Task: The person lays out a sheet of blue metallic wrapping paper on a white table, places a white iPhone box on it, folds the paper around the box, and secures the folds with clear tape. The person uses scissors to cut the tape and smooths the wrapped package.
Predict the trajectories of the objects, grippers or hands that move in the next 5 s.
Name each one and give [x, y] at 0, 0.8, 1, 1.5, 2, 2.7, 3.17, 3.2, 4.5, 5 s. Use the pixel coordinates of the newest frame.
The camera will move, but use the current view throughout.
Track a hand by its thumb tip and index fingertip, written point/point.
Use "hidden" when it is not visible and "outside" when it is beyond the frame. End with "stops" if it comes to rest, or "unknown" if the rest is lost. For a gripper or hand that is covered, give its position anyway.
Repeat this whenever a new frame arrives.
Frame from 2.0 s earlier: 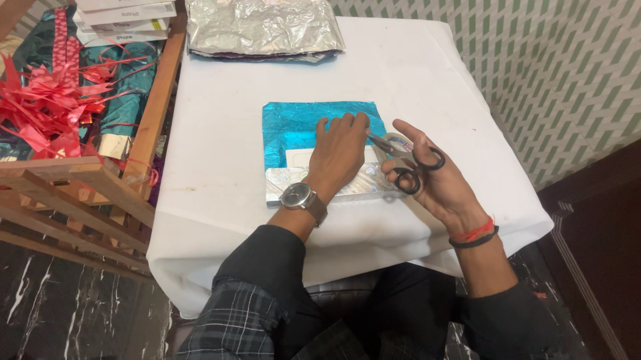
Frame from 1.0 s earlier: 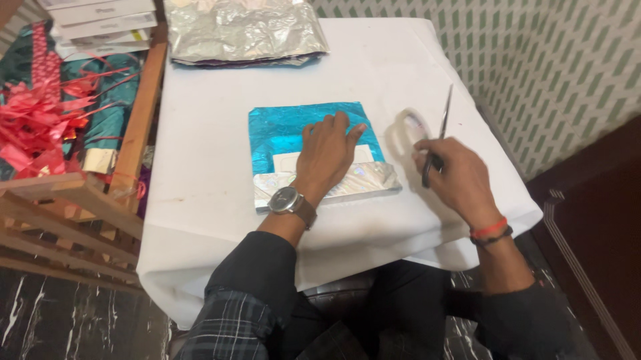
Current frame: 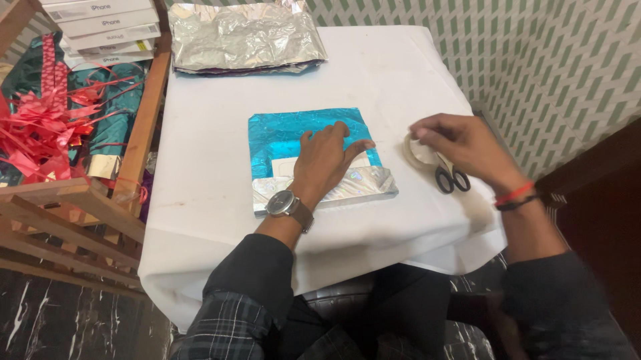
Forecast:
left hand: [372, 145]/[345, 137] [371, 152]/[343, 126] [353, 139]/[339, 120] [336, 128]/[336, 124] [332, 154]/[319, 145] [319, 176]/[305, 160] stops
right hand: [422, 141]/[415, 133] [391, 153]/[384, 128] [386, 147]/[368, 134] [367, 138]/[362, 124] [351, 151]/[355, 133] [338, 171]/[335, 152] [332, 173]/[331, 153] [332, 173]/[331, 154] [327, 163]/[325, 148] [325, 166]/[324, 148]

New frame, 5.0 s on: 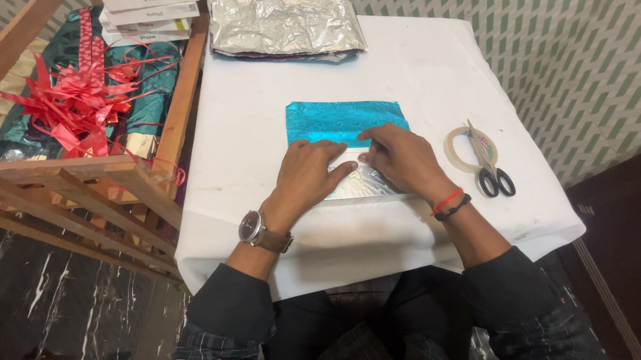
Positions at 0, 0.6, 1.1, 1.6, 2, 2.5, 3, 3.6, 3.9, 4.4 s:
blue and silver wrapping paper: [349, 149] [353, 152] [351, 149] [357, 144] [358, 158] [361, 175] stops
left hand: [355, 166]/[344, 151] [353, 167]/[344, 155] [353, 166]/[344, 154] [354, 171]/[346, 152] [348, 170]/[350, 173] [367, 207]/[351, 179] [357, 208]/[345, 186] [359, 205]/[369, 178] [362, 200]/[357, 199] [355, 198]/[359, 198]
right hand: [361, 159]/[362, 141] [355, 111]/[357, 102] [346, 111]/[348, 101] [364, 101]/[364, 91] [372, 126]/[376, 119] [381, 168]/[379, 163] [379, 196]/[378, 192] [374, 201]/[375, 197] [377, 209]/[380, 199] [377, 237]/[394, 197]

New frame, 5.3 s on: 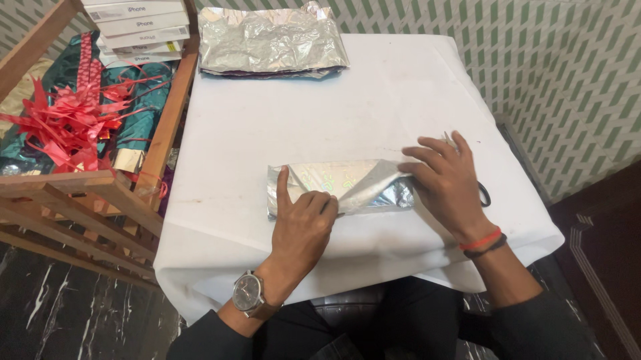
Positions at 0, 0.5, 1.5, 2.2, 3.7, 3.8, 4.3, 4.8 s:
blue and silver wrapping paper: [342, 186] [337, 186] [341, 188] [340, 188] [341, 194] [340, 194] [341, 189] [341, 161]
left hand: [326, 205]/[331, 205] [326, 207]/[331, 206] [271, 171]/[278, 162] [329, 225]/[333, 188] [297, 219]/[313, 197] [295, 219]/[311, 198] [306, 199]/[309, 190] [309, 151]/[306, 145]
right hand: [412, 177]/[403, 168] [377, 224]/[387, 181] [351, 211]/[348, 203] [353, 213]/[346, 203] [378, 215]/[369, 196] [379, 215]/[371, 196] [387, 196]/[374, 181] [378, 150]/[375, 145]

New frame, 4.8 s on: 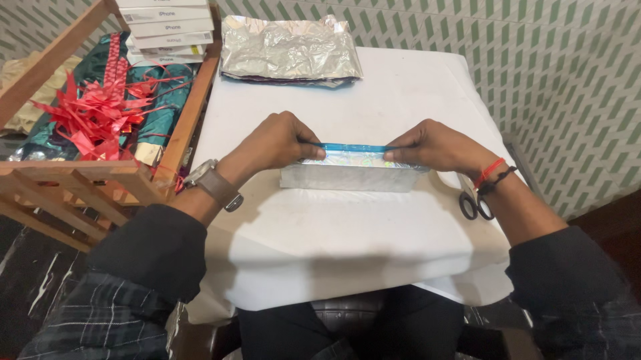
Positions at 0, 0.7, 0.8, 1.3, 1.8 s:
left hand: [322, 157]/[319, 150] [321, 153]/[321, 146] [321, 153]/[320, 147] [304, 148]/[310, 150] [274, 156]/[281, 147]

